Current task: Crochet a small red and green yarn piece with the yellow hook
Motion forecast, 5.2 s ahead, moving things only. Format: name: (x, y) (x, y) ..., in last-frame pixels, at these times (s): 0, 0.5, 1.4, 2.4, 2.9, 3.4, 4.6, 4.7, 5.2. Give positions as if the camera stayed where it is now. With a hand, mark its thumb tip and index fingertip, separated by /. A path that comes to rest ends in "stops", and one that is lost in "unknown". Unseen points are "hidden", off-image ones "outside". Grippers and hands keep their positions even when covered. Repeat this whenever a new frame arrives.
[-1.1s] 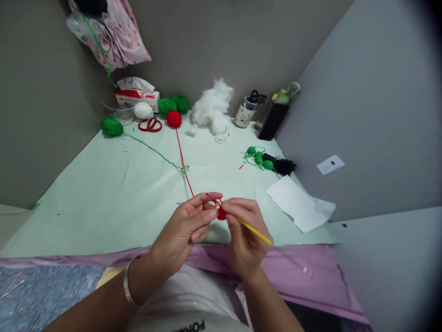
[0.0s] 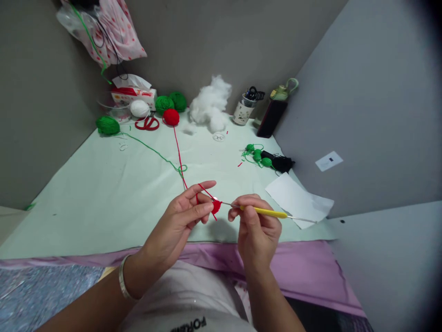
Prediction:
yellow crochet hook: (266, 212) (237, 247) (259, 202) (269, 247) (254, 252) (267, 214) (262, 212) (257, 219) (257, 215)
right hand: (246, 204)/(239, 203) (224, 213)/(217, 204) (244, 198)/(232, 202) (239, 226)/(230, 214) (230, 231)/(222, 215) (242, 208)/(232, 207) (244, 206)/(233, 206) (232, 211)/(221, 205) (235, 208)/(222, 206)

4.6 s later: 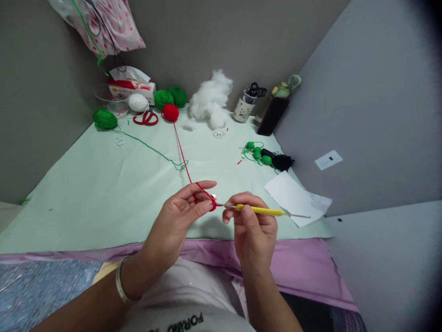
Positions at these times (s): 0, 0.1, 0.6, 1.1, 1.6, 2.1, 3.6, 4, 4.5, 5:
yellow crochet hook: (262, 210) (257, 217) (257, 213) (259, 203) (266, 223) (236, 244) (262, 209) (266, 216) (241, 237) (240, 238)
right hand: (244, 204)/(233, 204) (232, 208)/(221, 202) (235, 205)/(222, 203) (243, 201)/(230, 203) (239, 210)/(226, 204) (219, 215)/(211, 204) (240, 206)/(228, 205) (240, 207)/(228, 203) (223, 213)/(215, 204) (223, 211)/(216, 202)

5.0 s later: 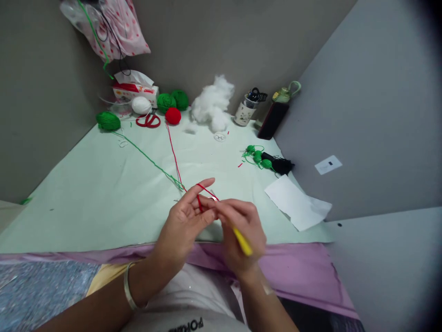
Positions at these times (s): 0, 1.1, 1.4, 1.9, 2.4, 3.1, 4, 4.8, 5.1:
yellow crochet hook: (241, 241) (260, 214) (260, 227) (260, 229) (257, 226) (257, 229) (227, 256) (264, 226) (265, 227)
small red crochet piece: hidden (214, 206) (214, 209) (213, 210) (208, 209) (207, 208) (211, 210) (204, 203) (207, 205)
left hand: (221, 205)/(216, 181) (214, 201)/(212, 188) (213, 204)/(212, 191) (214, 209)/(212, 192) (210, 211)/(211, 189) (209, 207)/(207, 186) (215, 204)/(213, 186) (208, 198)/(210, 191) (214, 200)/(209, 203)
right hand: (224, 214)/(217, 205) (241, 207)/(231, 206) (234, 215)/(224, 212) (232, 217)/(222, 215) (233, 214)/(221, 214) (234, 218)/(222, 216) (213, 223)/(206, 215) (240, 217)/(231, 214) (241, 218)/(233, 213)

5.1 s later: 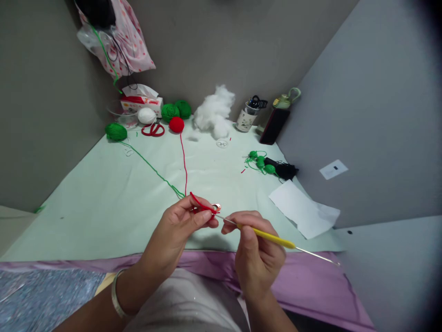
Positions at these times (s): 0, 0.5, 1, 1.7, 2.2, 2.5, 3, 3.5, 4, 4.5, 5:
yellow crochet hook: (268, 236) (269, 237) (270, 236) (269, 235) (267, 233) (270, 235) (268, 244) (268, 244) (258, 245) (265, 230) (265, 242)
small red crochet piece: (210, 213) (210, 214) (210, 218) (217, 222) (212, 219) (209, 218) (209, 219) (210, 220) (218, 222) (214, 215) (216, 218)
left hand: (216, 209)/(212, 211) (218, 207)/(212, 211) (218, 208)/(213, 213) (224, 216)/(217, 219) (217, 211)/(213, 213) (216, 209)/(211, 210) (216, 207)/(210, 210) (216, 208)/(213, 212) (224, 216)/(217, 208) (219, 211)/(213, 202) (219, 217)/(212, 210)
right hand: (244, 226)/(235, 222) (247, 226)/(239, 220) (246, 225)/(238, 220) (244, 222)/(235, 218) (243, 221)/(234, 217) (244, 221)/(235, 217) (238, 229)/(230, 224) (238, 230)/(229, 225) (227, 226)/(222, 221) (240, 221)/(233, 221) (233, 228)/(226, 225)

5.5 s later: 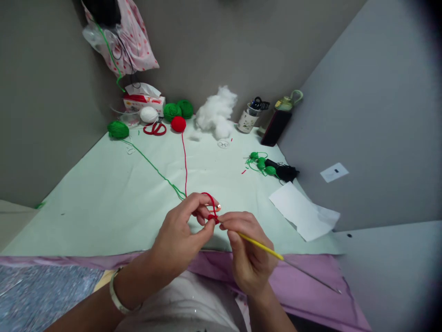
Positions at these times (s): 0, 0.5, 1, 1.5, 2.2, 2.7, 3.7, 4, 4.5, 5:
yellow crochet hook: (260, 245) (262, 231) (239, 267) (258, 224) (263, 214) (260, 226) (252, 242) (249, 220) (240, 210) (218, 167)
small red crochet piece: (213, 219) (215, 213) (221, 218) (218, 220) (213, 219) (222, 219) (215, 223) (218, 220) (213, 215) (206, 170)
left hand: (214, 218)/(216, 208) (221, 214)/(213, 198) (225, 214)/(221, 198) (222, 213)/(222, 197) (224, 218)/(226, 196) (228, 220)/(226, 193) (221, 209)/(215, 185) (220, 208)/(215, 190) (214, 202)/(214, 201) (209, 164)/(203, 167)
right hand: (228, 232)/(220, 228) (237, 219)/(230, 217) (220, 228)/(215, 221) (231, 215)/(225, 215) (247, 211)/(239, 213) (233, 216)/(227, 212) (221, 222)/(215, 214) (223, 212)/(217, 211) (220, 204)/(214, 206) (211, 173)/(212, 181)

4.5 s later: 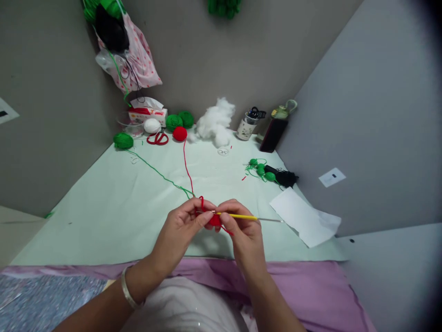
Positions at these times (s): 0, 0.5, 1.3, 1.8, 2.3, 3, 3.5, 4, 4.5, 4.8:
yellow crochet hook: (239, 216) (220, 171) (209, 203) (206, 205) (209, 209) (218, 208) stops
small red crochet piece: (214, 221) (207, 178) (205, 182) (207, 182) (204, 184) (210, 186) (208, 185) (205, 188) (202, 185) (199, 185)
left hand: (215, 208)/(215, 208) (210, 172)/(204, 175) (213, 180)/(215, 177) (211, 185)/(213, 182) (212, 186)/(212, 181) (197, 174)/(197, 173) (207, 182)/(208, 179) (208, 186)/(209, 182) (205, 185)/(203, 179) (204, 185)/(202, 179)
right hand: (220, 210)/(215, 213) (212, 181)/(213, 189) (206, 177)/(212, 187) (209, 173)/(211, 184) (202, 183)/(210, 190) (213, 171)/(215, 183) (208, 183)/(207, 185) (206, 188)/(203, 191) (206, 188)/(200, 188) (203, 186)/(199, 187)

